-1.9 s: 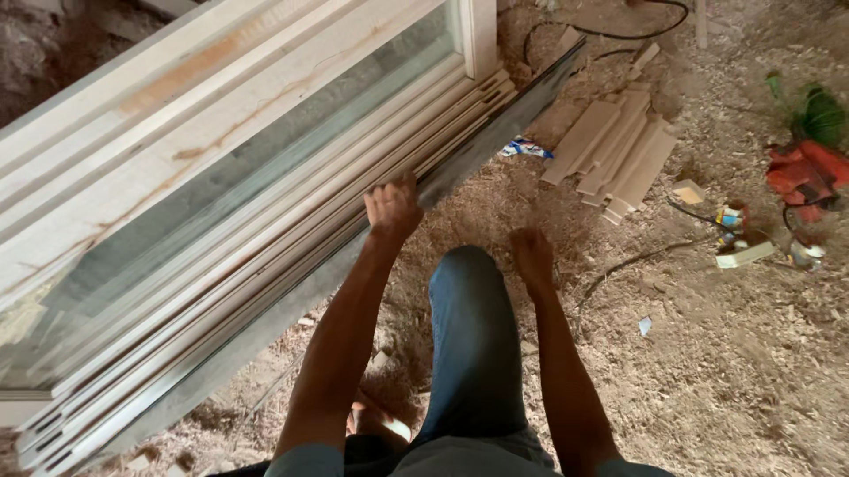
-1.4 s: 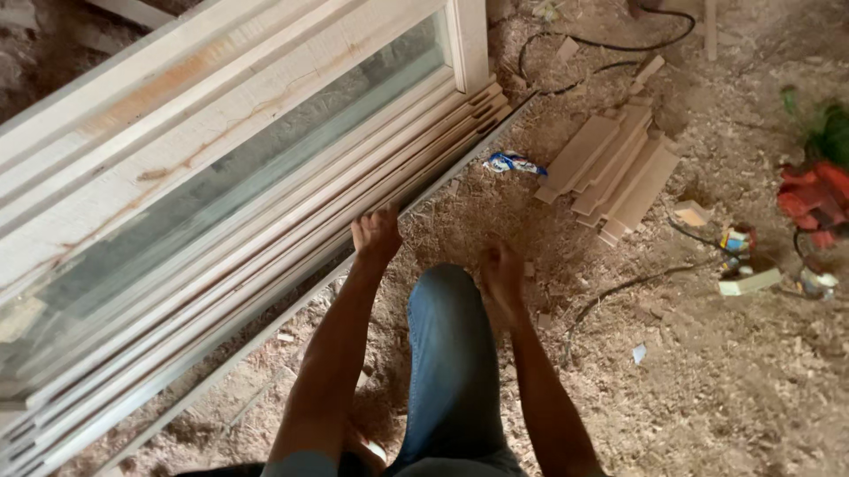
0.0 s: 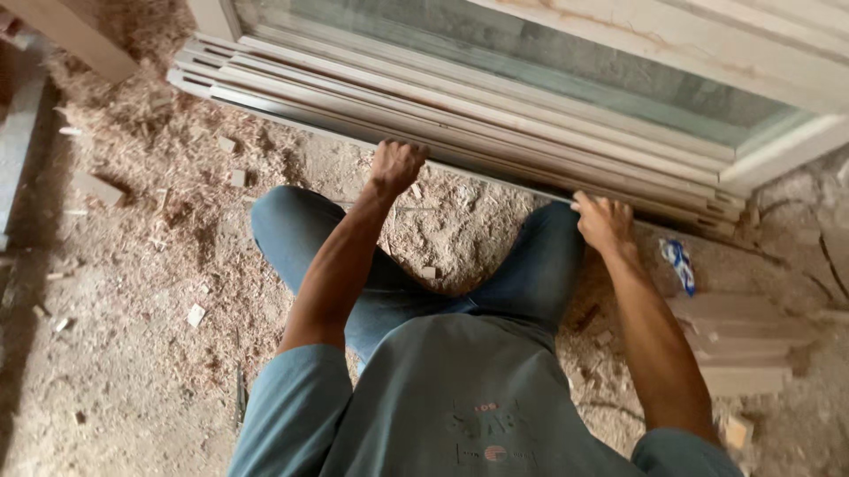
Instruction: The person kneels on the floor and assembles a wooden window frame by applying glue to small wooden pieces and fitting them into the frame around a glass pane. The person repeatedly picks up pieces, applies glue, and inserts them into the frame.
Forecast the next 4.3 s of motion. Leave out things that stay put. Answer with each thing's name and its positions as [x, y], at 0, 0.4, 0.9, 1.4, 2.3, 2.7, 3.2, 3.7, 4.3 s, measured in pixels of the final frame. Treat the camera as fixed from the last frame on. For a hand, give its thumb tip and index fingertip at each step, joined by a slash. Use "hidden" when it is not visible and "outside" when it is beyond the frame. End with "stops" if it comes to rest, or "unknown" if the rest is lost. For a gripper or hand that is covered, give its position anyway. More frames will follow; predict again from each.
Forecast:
dark tinted glass pane: [464, 167] [459, 189] [447, 193] [455, 191] [458, 217] [449, 219] [464, 226] [482, 149] [467, 142]
dusty grey glass pane: [464, 172] [458, 194] [447, 197] [460, 193] [461, 218] [454, 220] [460, 225] stops
left hand: [420, 157]/[421, 156] [412, 176]/[415, 161] [412, 187]/[409, 174] [427, 200]/[429, 188] [432, 217]/[431, 215] [417, 219]/[432, 211] [448, 203]/[447, 201] [449, 114]/[449, 97] [436, 110]/[429, 101]
right hand: [580, 208]/[581, 203] [558, 226]/[549, 212] [531, 227]/[527, 214] [564, 229]/[558, 214] [555, 261]/[556, 252] [564, 274]/[564, 265] [607, 257]/[605, 255] [616, 166]/[627, 166] [599, 156]/[608, 152]

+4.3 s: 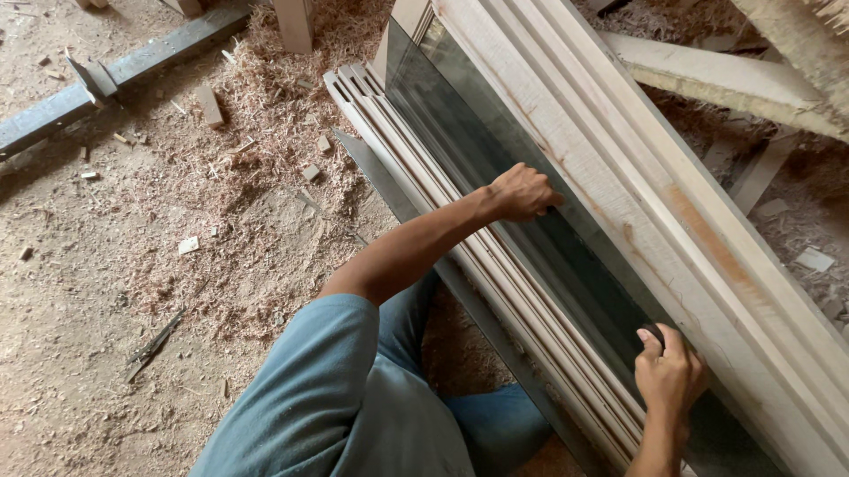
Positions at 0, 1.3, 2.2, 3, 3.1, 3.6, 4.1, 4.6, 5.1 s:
dark tinted glass pane: [554, 249] [555, 231] [571, 237] [561, 234] [562, 236] [569, 233] [583, 253] [600, 256] [583, 258]
left hand: [549, 212]/[548, 203] [535, 182]/[530, 185] [523, 189]/[513, 186] [536, 188]/[536, 183] [537, 187]/[536, 183] [547, 186]/[546, 188] [554, 189]/[558, 180] [543, 193]/[566, 169] [537, 193]/[534, 171]
right hand: [647, 329]/[655, 330] [634, 307]/[639, 301] [622, 311]/[628, 300] [624, 307]/[636, 308] [624, 306]/[635, 308] [623, 308]/[640, 314] [647, 313]/[674, 305] [636, 315]/[677, 302] [653, 357]/[702, 353]

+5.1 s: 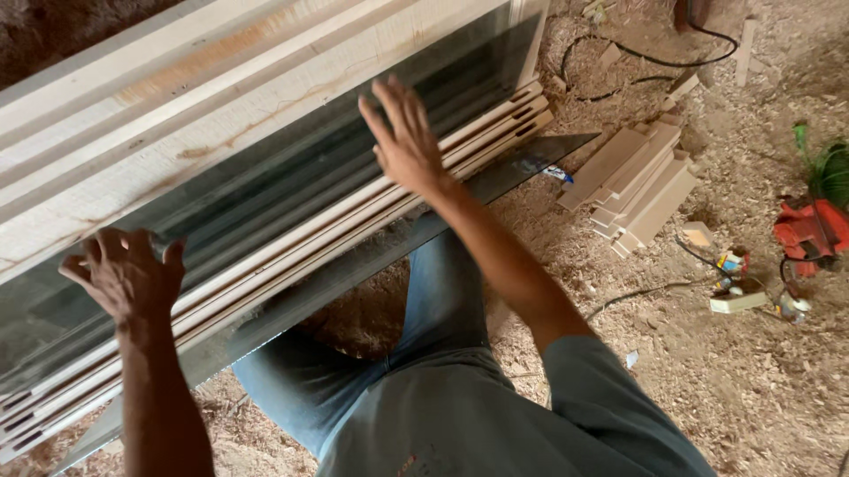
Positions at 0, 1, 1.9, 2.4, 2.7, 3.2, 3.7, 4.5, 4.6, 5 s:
dark tinted glass pane: [259, 205] [290, 221] [321, 201] [303, 207] [285, 215] [290, 217] [283, 229] [293, 210] [290, 203] [244, 189]
short wooden rail with tenons: [602, 166] [602, 166] [602, 166] [617, 165] [602, 155] [645, 165] [543, 85] [464, 100] [450, 102] [495, 134]
left hand: [180, 244]/[147, 248] [188, 264]/[180, 295] [231, 264]/[202, 261] [240, 253]/[222, 265] [239, 254]/[226, 268] [235, 253]/[227, 271] [237, 253]/[227, 272] [242, 234]/[230, 250] [239, 231]/[225, 241] [209, 201]/[183, 196]
right hand: [376, 141]/[364, 100] [408, 141]/[414, 140] [416, 133]/[408, 127] [591, 178]/[620, 197] [579, 174]/[588, 194] [628, 190]/[628, 180] [570, 135]/[604, 100] [497, 161]/[515, 122] [486, 162]/[501, 123] [502, 198]/[539, 167]

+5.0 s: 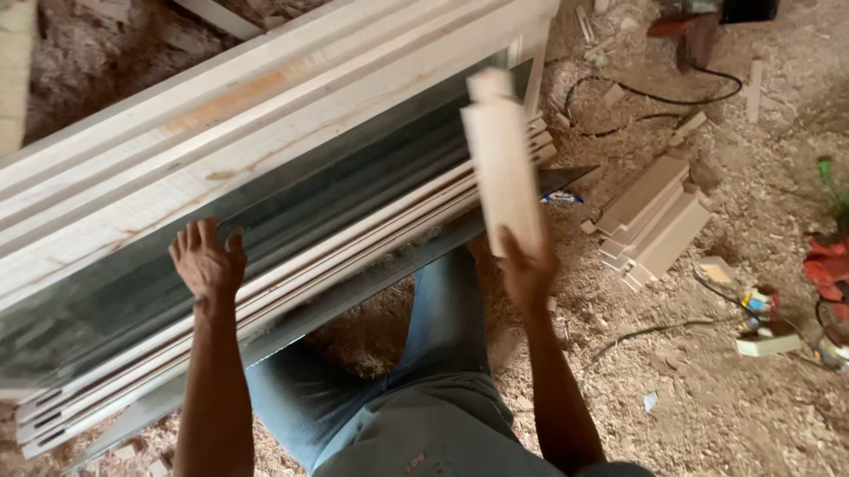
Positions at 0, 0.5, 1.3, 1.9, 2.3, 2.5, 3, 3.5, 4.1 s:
dusty grey glass pane: [352, 291] [352, 291] [358, 300] [373, 273] [339, 261] [336, 253] [322, 253] [320, 259] [319, 271]
short wooden rail with tenons: [504, 172] [583, 279] [554, 316] stops
left hand: [240, 227]/[217, 222] [235, 232]/[208, 212] [312, 346]/[305, 342] [288, 323]/[286, 316] [253, 301]/[249, 299] [243, 309]/[227, 306] [228, 317]/[212, 319] [225, 318]/[212, 318] [229, 321]/[216, 328]
right hand: [506, 230]/[542, 202] [567, 298]/[586, 298] [447, 288]/[450, 264] [432, 244]/[425, 242] [394, 229]/[402, 224] [378, 235]/[384, 229] [358, 243]/[364, 236] [352, 246]/[358, 239] [366, 241]/[357, 240]

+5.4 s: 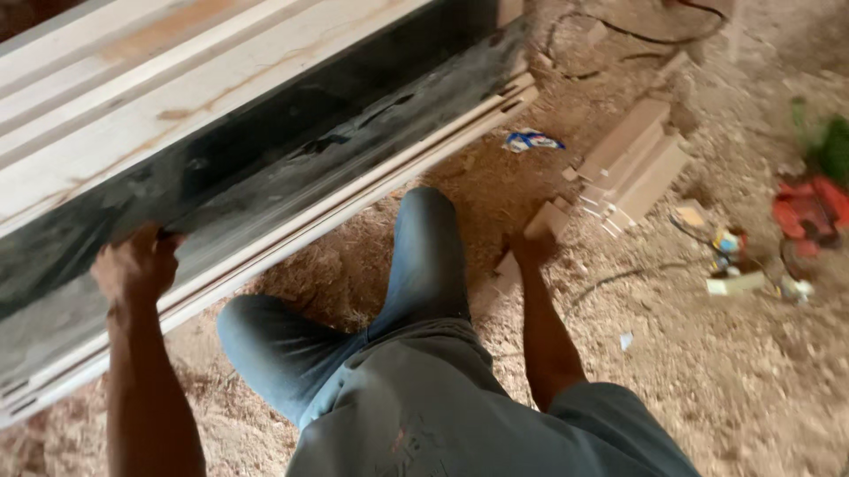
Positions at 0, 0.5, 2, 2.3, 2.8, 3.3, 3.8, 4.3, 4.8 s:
dusty grey glass pane: [272, 192] [276, 191] [255, 205] [251, 205] [250, 179] stops
short wooden rail with tenons: [531, 245] [514, 275] [470, 60] [462, 66] [524, 231] [524, 252] [446, 248] [365, 258] [300, 293]
left hand: [172, 234]/[167, 245] [178, 233]/[164, 235] [161, 235]/[148, 260] [165, 228]/[146, 251] [140, 222]/[125, 220] [235, 236]/[215, 223] [287, 229]/[280, 226] [368, 255]/[380, 244] [299, 277]/[316, 265]
right hand: [525, 208]/[535, 200] [484, 260]/[494, 260] [500, 112]/[520, 52] [495, 106]/[515, 54] [497, 213]/[544, 181] [476, 257]/[490, 238] [457, 267]/[459, 253] [490, 229]/[495, 218] [536, 177]/[542, 156]

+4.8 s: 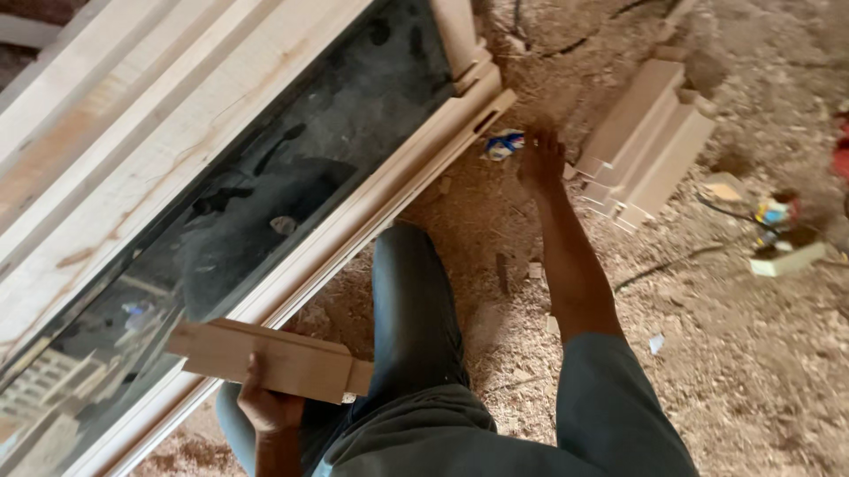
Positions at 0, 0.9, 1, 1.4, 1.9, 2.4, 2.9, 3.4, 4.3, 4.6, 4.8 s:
short wooden rail with tenons: [269, 360] [234, 426] [235, 447] [234, 465] [221, 475] outside outside outside [258, 475] [247, 476] outside
blue and white glue packet: [505, 144] [366, 227] [369, 215] [269, 296] [215, 373] [222, 422] outside [213, 445] [215, 449] stops
left hand: [250, 356]/[275, 332] [214, 429]/[228, 397] [205, 458]/[215, 427] outside/[217, 444] outside/[201, 454] outside outside outside outside [261, 467]/outside outside
right hand: [528, 158]/[530, 132] [368, 246]/[373, 251] [351, 241]/[351, 249] [278, 313]/[275, 297] [224, 408]/[229, 392] [217, 444]/[221, 431] outside/[156, 476] [201, 464]/[206, 446] [202, 462]/[206, 443] [209, 463]/[209, 445] [210, 465]/[209, 446]

